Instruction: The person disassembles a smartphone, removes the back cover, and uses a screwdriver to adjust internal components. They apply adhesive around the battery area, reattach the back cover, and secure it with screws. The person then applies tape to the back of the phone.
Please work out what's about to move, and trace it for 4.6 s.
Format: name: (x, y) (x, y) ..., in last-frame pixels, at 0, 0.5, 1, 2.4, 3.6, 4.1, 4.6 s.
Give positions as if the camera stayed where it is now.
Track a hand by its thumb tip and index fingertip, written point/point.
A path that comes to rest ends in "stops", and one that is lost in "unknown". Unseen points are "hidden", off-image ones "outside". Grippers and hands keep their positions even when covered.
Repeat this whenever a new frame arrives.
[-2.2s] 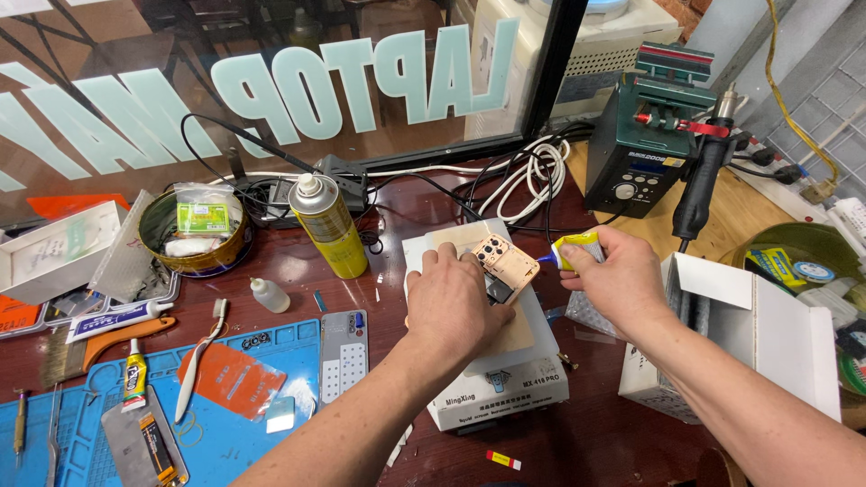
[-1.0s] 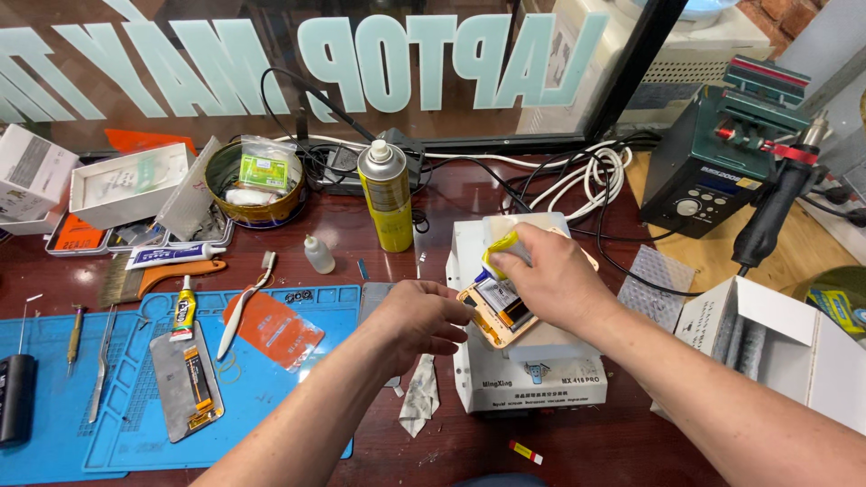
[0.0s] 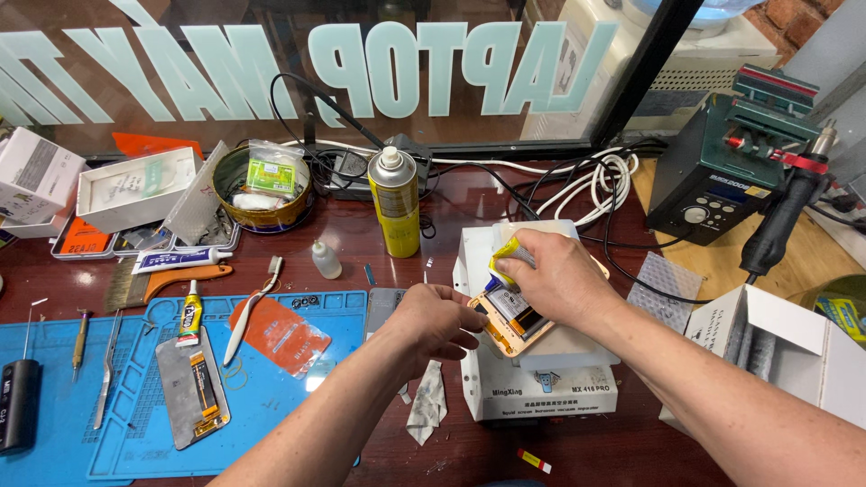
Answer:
yellow glue tube with blue nozzle: (509, 257) (515, 251) (524, 250) (542, 240) (536, 239) (551, 229) (564, 220)
right hand: (502, 262)/(515, 266) (509, 258)/(519, 260) (517, 254)/(520, 247) (535, 242)/(541, 240) (529, 244)/(540, 243) (544, 233)/(550, 230) (556, 226)/(570, 229)

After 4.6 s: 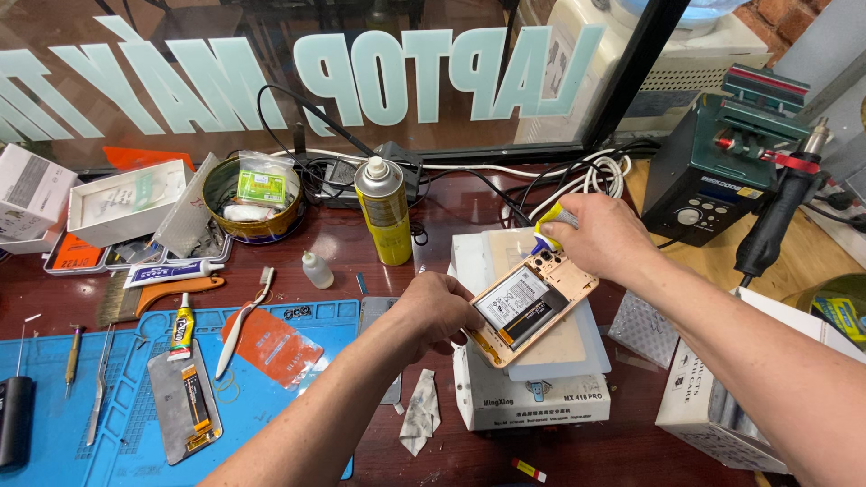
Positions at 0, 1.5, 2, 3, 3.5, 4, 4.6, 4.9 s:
yellow glue tube with blue nozzle: (553, 225) (578, 212) (583, 212) (519, 267) (493, 297) (488, 303) (497, 312) (503, 318)
opened rose-gold smartphone: (532, 300) (533, 303) (533, 300) (514, 303) (523, 296) stops
left hand: (481, 325)/(477, 315) (481, 324)/(476, 313) (484, 321)/(478, 310) (456, 294)/(468, 308) (453, 301)/(476, 307) (452, 299)/(474, 309) (454, 291)/(471, 308) (468, 299)/(474, 310)
right hand: (546, 231)/(560, 233) (567, 210)/(570, 216) (575, 209)/(572, 221) (513, 279)/(514, 264) (488, 304)/(501, 300) (484, 310)/(495, 310) (491, 318)/(502, 318) (498, 324)/(511, 326)

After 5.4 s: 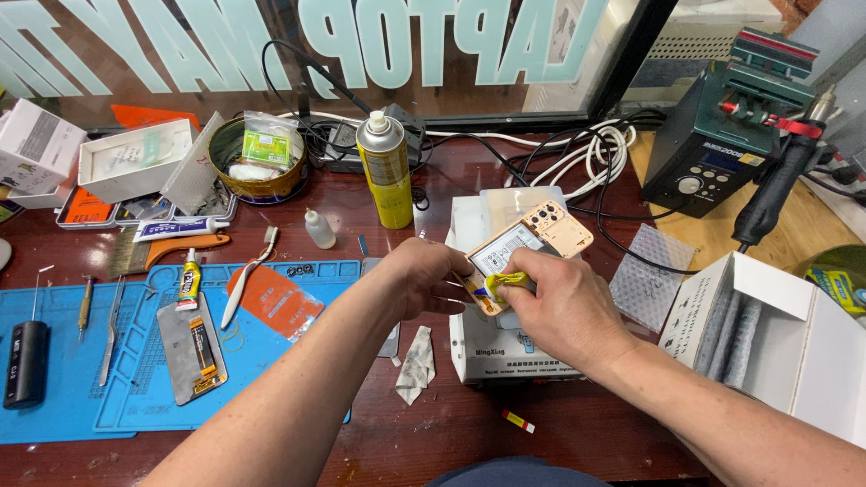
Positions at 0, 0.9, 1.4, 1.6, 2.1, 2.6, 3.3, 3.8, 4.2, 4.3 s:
yellow glue tube with blue nozzle: (507, 283) (530, 294) (536, 281) (542, 278) (540, 272) (545, 268) (561, 255) stops
right hand: (503, 290)/(511, 291) (523, 300)/(523, 288) (530, 287)/(529, 279) (534, 283)/(530, 270) (532, 281)/(529, 267) (542, 278)/(539, 266) (557, 264)/(555, 252) stops

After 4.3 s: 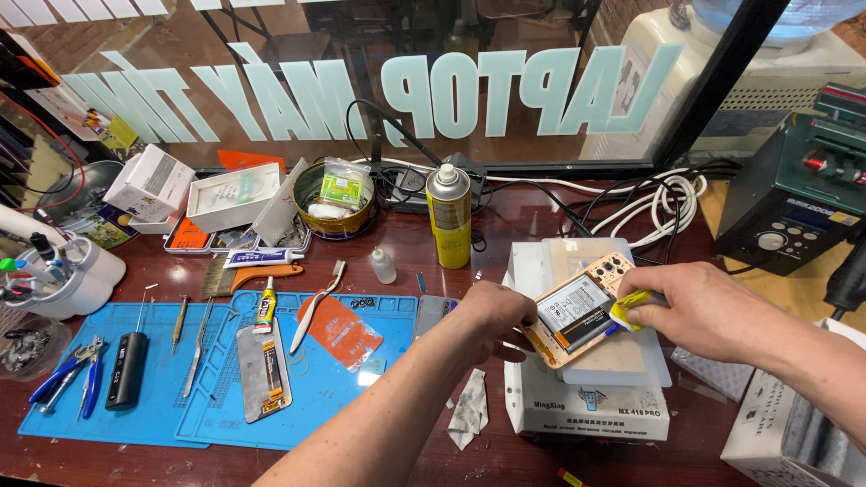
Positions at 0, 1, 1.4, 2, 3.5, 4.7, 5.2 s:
yellow glue tube with blue nozzle: (631, 306) (665, 296) (636, 307) (619, 315) (631, 307) (670, 291) (680, 281)
left hand: (534, 314)/(534, 319) (542, 298)/(544, 308) stops
right hand: (625, 315)/(620, 301) (656, 305)/(652, 300) (627, 316)/(625, 301) (612, 323)/(612, 308) (624, 312)/(628, 300) (656, 292)/(667, 291) (668, 283)/(682, 278)

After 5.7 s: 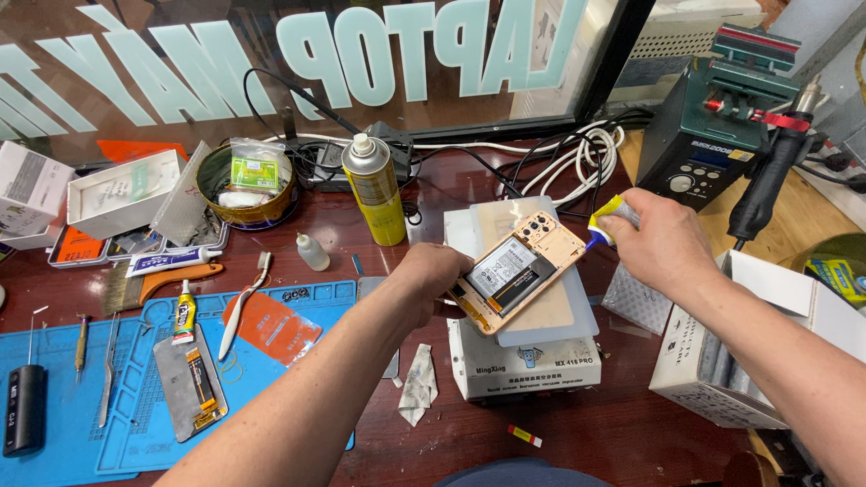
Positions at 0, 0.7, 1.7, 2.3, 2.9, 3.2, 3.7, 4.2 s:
yellow glue tube with blue nozzle: (612, 216) (611, 218) (479, 262) (506, 280) (521, 280) (492, 242) (482, 242) (493, 229)
left hand: (469, 263)/(479, 275) (469, 263)/(475, 275) (424, 242)/(465, 282) (428, 241)/(465, 281) (429, 245)/(466, 282) (433, 252)/(469, 278) stops
right hand: (601, 219)/(619, 214) (600, 220)/(616, 218) (471, 267)/(475, 262) (501, 291)/(502, 283) (511, 291)/(518, 285) (484, 248)/(492, 240) (475, 251)/(485, 247) (485, 236)/(490, 227)

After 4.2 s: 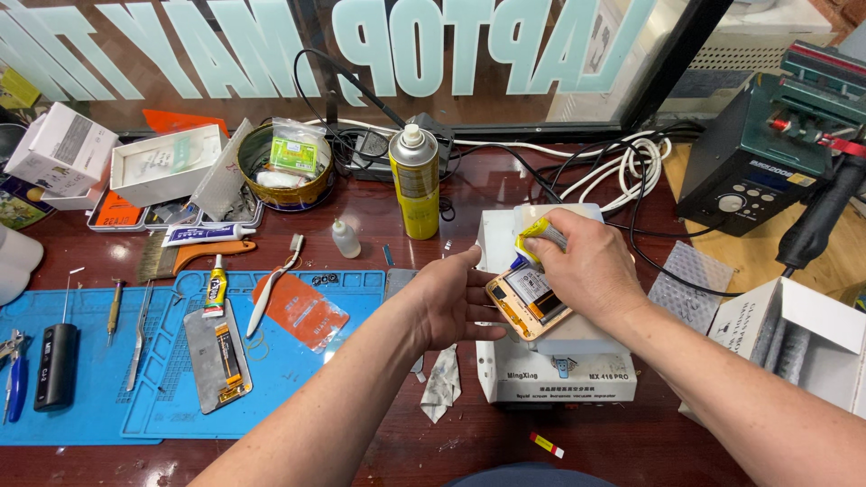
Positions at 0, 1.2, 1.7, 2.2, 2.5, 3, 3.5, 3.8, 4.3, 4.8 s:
yellow glue tube with blue nozzle: (539, 235) (582, 205) (606, 189) (627, 194) (642, 208) (666, 232) (654, 247) (578, 288) (584, 287) (629, 255)
left hand: (474, 249)/(506, 284) (515, 283)/(518, 281) stops
right hand: (529, 241)/(534, 233) (574, 210)/(579, 199) (598, 195)/(608, 189) (619, 198)/(633, 198) (635, 212)/(645, 204) (656, 234)/(666, 228) (647, 248)/(651, 247) (568, 295)/(574, 290) (578, 289)/(581, 277) (621, 261)/(627, 253)

